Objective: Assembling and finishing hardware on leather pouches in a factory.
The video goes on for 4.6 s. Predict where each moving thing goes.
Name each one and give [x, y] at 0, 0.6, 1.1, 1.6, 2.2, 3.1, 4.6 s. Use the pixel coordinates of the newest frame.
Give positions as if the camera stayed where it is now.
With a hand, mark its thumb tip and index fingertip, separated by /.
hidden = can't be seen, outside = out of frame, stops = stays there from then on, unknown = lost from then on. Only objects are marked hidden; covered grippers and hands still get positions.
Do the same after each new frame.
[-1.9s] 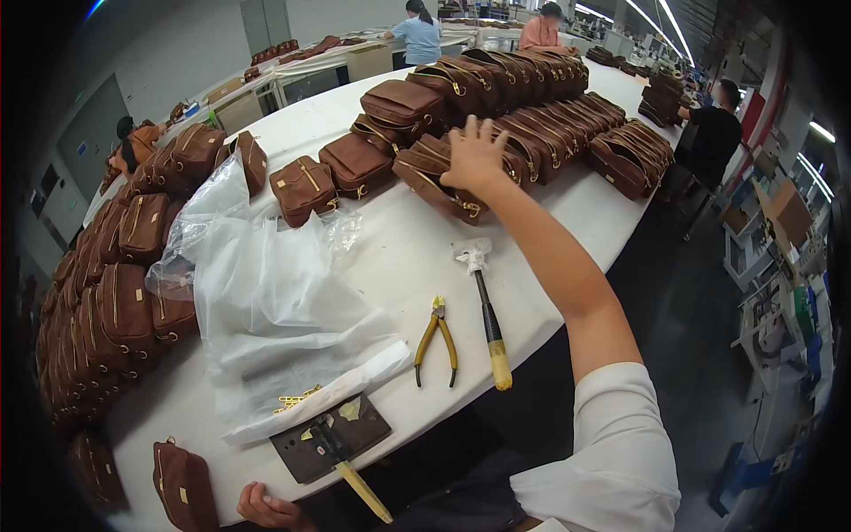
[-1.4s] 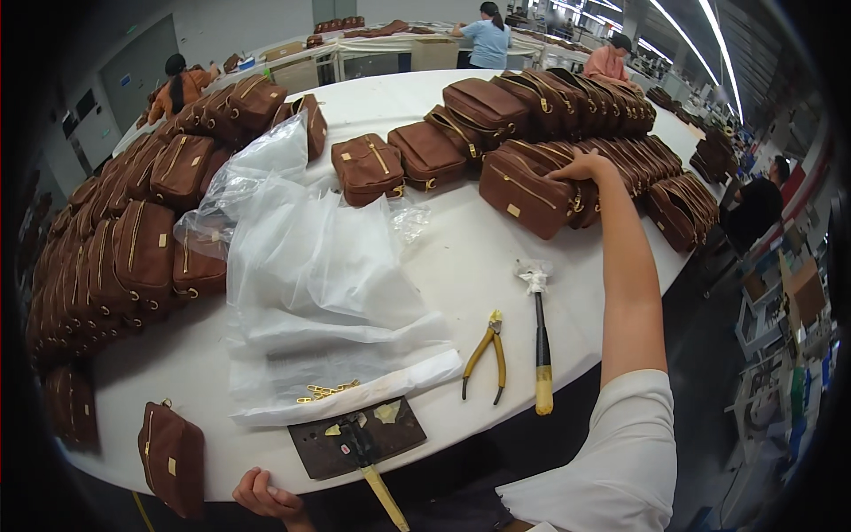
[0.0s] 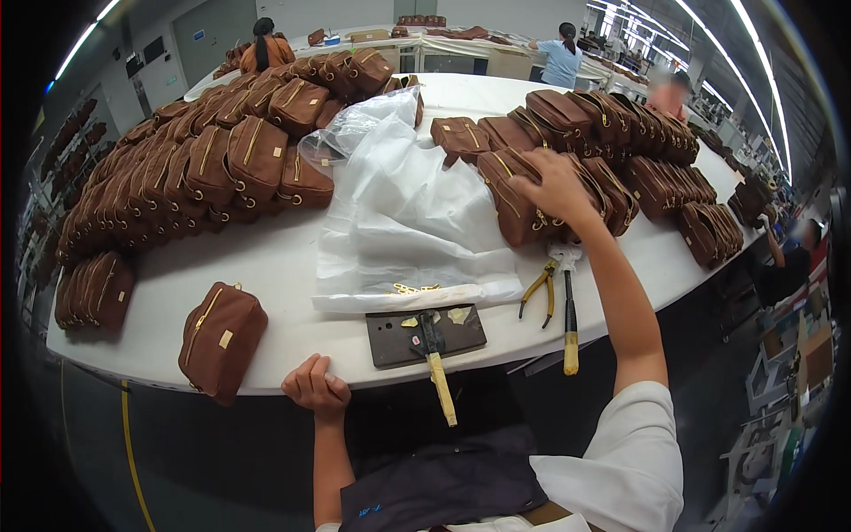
brown leather zip pouch: [512, 199] [594, 221] [466, 463] [417, 456] [425, 458] [412, 460] [412, 461]
left hand: [325, 373]/[323, 360] [325, 389]/[327, 379] [451, 461]/[445, 442] [394, 440]/[396, 437] [413, 435]/[416, 430] [421, 455]/[408, 447] [424, 454]/[414, 446]
right hand: [512, 185]/[524, 152] [647, 252]/[644, 245] [473, 455]/[473, 442] [414, 463]/[402, 456] [461, 438]/[465, 437] [443, 275]/[445, 271] [473, 321]/[469, 312]

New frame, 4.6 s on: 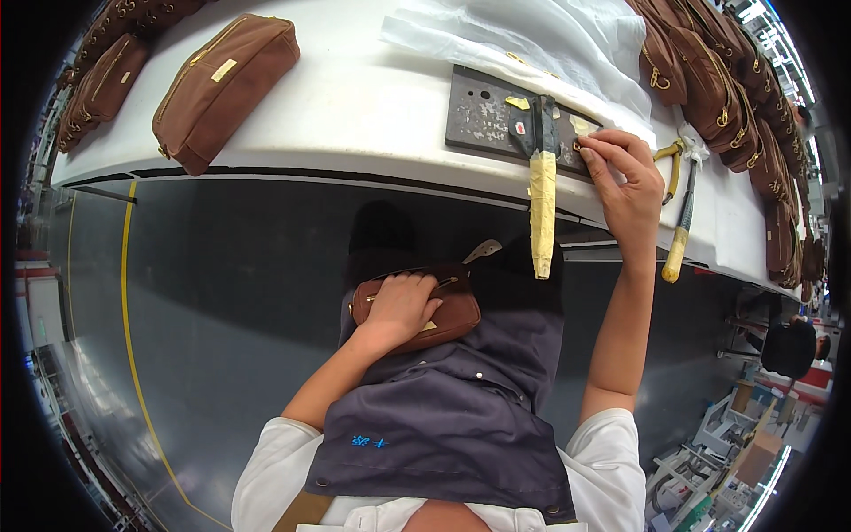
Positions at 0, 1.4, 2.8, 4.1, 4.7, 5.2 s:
brown leather zip pouch: [419, 306] [427, 302] [479, 307] [500, 280] [495, 248] [493, 254]
small gold zipper pull: [580, 146] [500, 304] hidden [529, 262] [518, 251] [532, 250]
left hand: [439, 301]/[430, 287] [465, 316]/[465, 303] [492, 344]/[494, 339] [528, 256]/[526, 246] [516, 321]/[533, 273] [514, 298]/[554, 265]
right hand: [588, 150]/[588, 137] [516, 300]/[511, 291] [501, 309]/[513, 265] [549, 231]/[553, 226] [543, 240]/[557, 238] [554, 232]/[562, 224]

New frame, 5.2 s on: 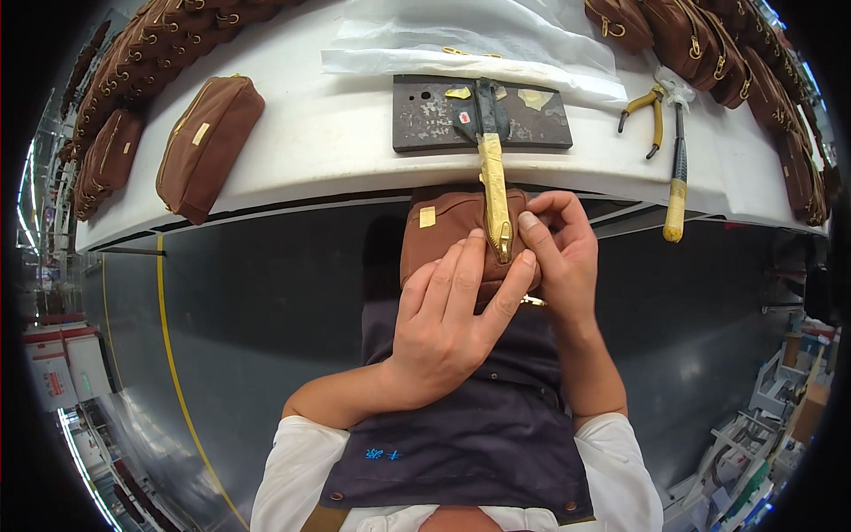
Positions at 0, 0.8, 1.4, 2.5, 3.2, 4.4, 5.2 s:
brown leather zip pouch: [465, 249] [474, 247] [470, 250] [468, 247] [469, 244] [472, 249] [442, 306]
hammer with white wrapped head: [679, 154] [713, 166] [650, 272] [646, 291] [667, 241] [696, 127] [696, 127]
small gold zipper pull: [505, 237] [514, 226] [522, 224] [525, 223] [525, 222] [523, 224] [497, 312]
left hand: [494, 289]/[525, 248] [496, 290]/[528, 250] [504, 295]/[533, 249] [519, 295]/[534, 251] [511, 294]/[533, 250] [503, 299]/[535, 256] [473, 341]/[456, 324]
right hand: [529, 214]/[537, 204] [705, 171]/[706, 172] [639, 304]/[642, 265] [649, 307]/[652, 268] [665, 265]/[667, 233] [536, 226]/[533, 202] [511, 311]/[499, 293]

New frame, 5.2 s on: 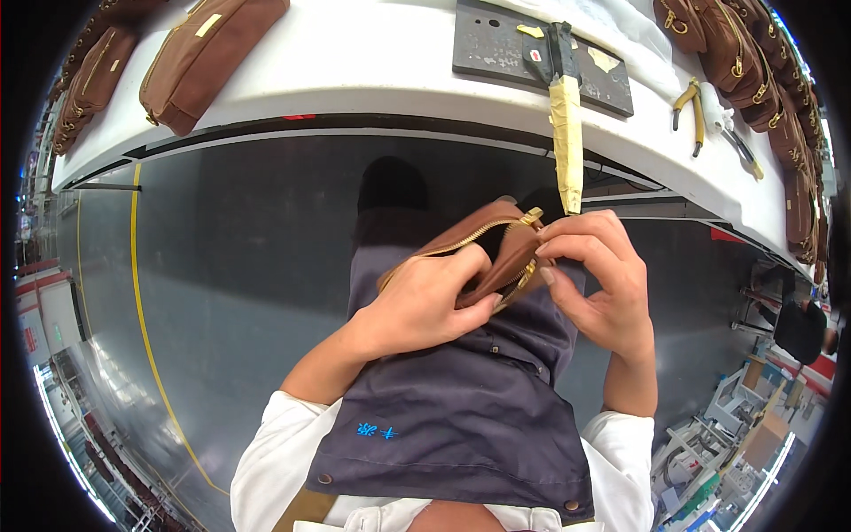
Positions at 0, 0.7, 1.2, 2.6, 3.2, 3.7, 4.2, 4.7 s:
brown leather zip pouch: [468, 255] [472, 255] [475, 256] [479, 241] [487, 248] [484, 245] stops
small gold zipper pull: [529, 270] [517, 255] [507, 251] [495, 253] [454, 302] [449, 303] [454, 295] [452, 293]
left hand: [492, 300]/[477, 278] [482, 278]/[453, 277] [480, 262]/[446, 270] [478, 246]/[469, 234] [474, 233]/[462, 231] [469, 222]/[458, 224] [474, 223]/[462, 223] [475, 226]/[465, 225]
right hand: [546, 272]/[544, 249] [505, 262]/[519, 238] [500, 261]/[517, 254] [493, 258]/[508, 255] [454, 310]/[468, 304] [452, 312]/[465, 305] [467, 287]/[478, 276] [456, 301]/[472, 293]

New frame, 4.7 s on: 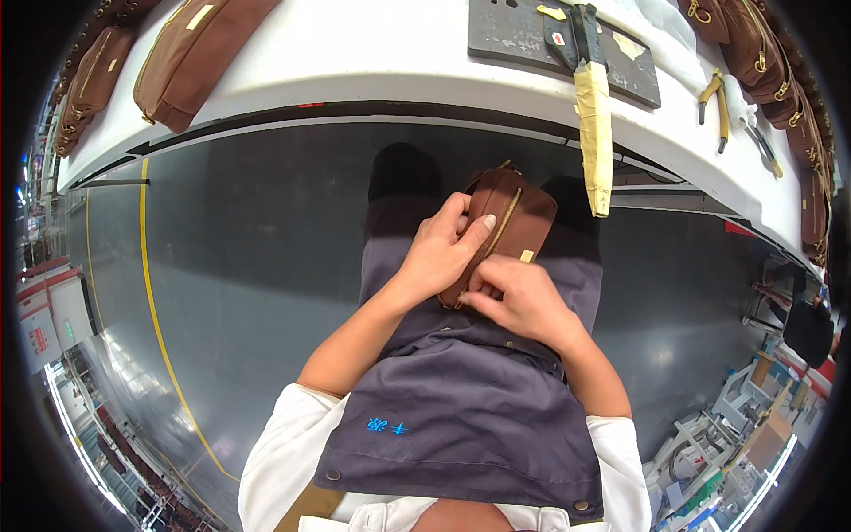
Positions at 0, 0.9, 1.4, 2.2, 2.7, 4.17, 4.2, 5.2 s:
brown leather zip pouch: [500, 234] [468, 235] [477, 241] [493, 245] [491, 245] [447, 300] [447, 300] [464, 304]
yellow-handled pliers: [715, 104] [715, 104] [715, 104] [715, 104] [715, 104] [708, 91] [708, 88] [536, 290]
small gold zipper pull: [465, 288] [461, 285] [467, 278] [479, 265] [481, 258] [450, 302] [450, 302] [487, 298]
left hand: [489, 218]/[479, 216] [458, 216]/[457, 206] [461, 216]/[467, 218] [479, 220]/[470, 232] [480, 221]/[474, 227] [464, 273]/[471, 239] [465, 274]/[473, 238] [503, 268]/[506, 254]
right hand: [470, 296]/[486, 288] [469, 296]/[476, 271] [475, 252]/[482, 249] [479, 274]/[491, 275] [481, 254]/[494, 245] [690, 93]/[710, 103] [694, 98]/[712, 106] [576, 287]/[565, 275]

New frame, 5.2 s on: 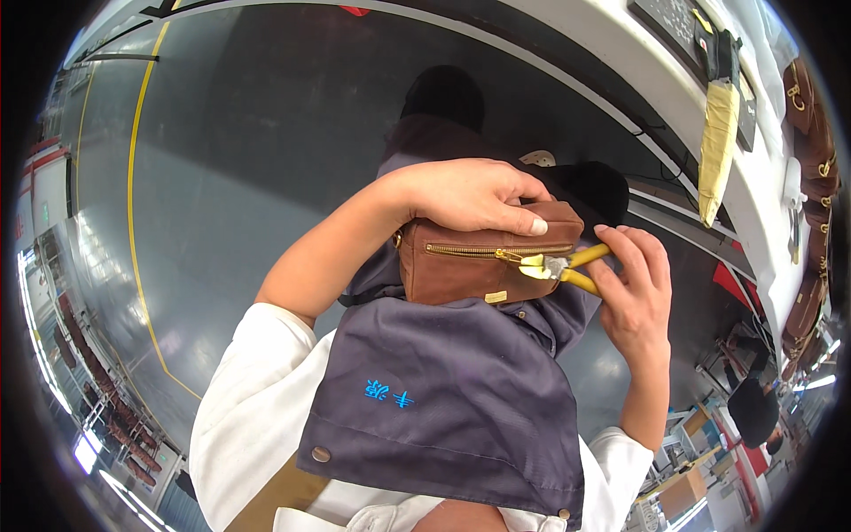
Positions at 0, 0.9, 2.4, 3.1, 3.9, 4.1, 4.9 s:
yellow-handled pliers: [572, 267] [547, 260] [549, 253] [566, 249] [552, 238] [552, 236] [716, 268]
small gold zipper pull: [512, 257] [509, 257] [511, 250] [509, 245] [504, 239] [504, 238] [498, 231]
left hand: [546, 232]/[542, 218] [545, 235]/[546, 218] [544, 231]/[539, 215] [545, 225]/[536, 213] [538, 213]/[528, 207] [536, 210]/[528, 206] [527, 206]/[522, 204]
right hand: [602, 278]/[598, 262] [584, 260]/[583, 251] [577, 262]/[579, 250] [593, 259]/[589, 243] [587, 252]/[580, 240] [584, 251]/[578, 240] [731, 263]/[737, 257]

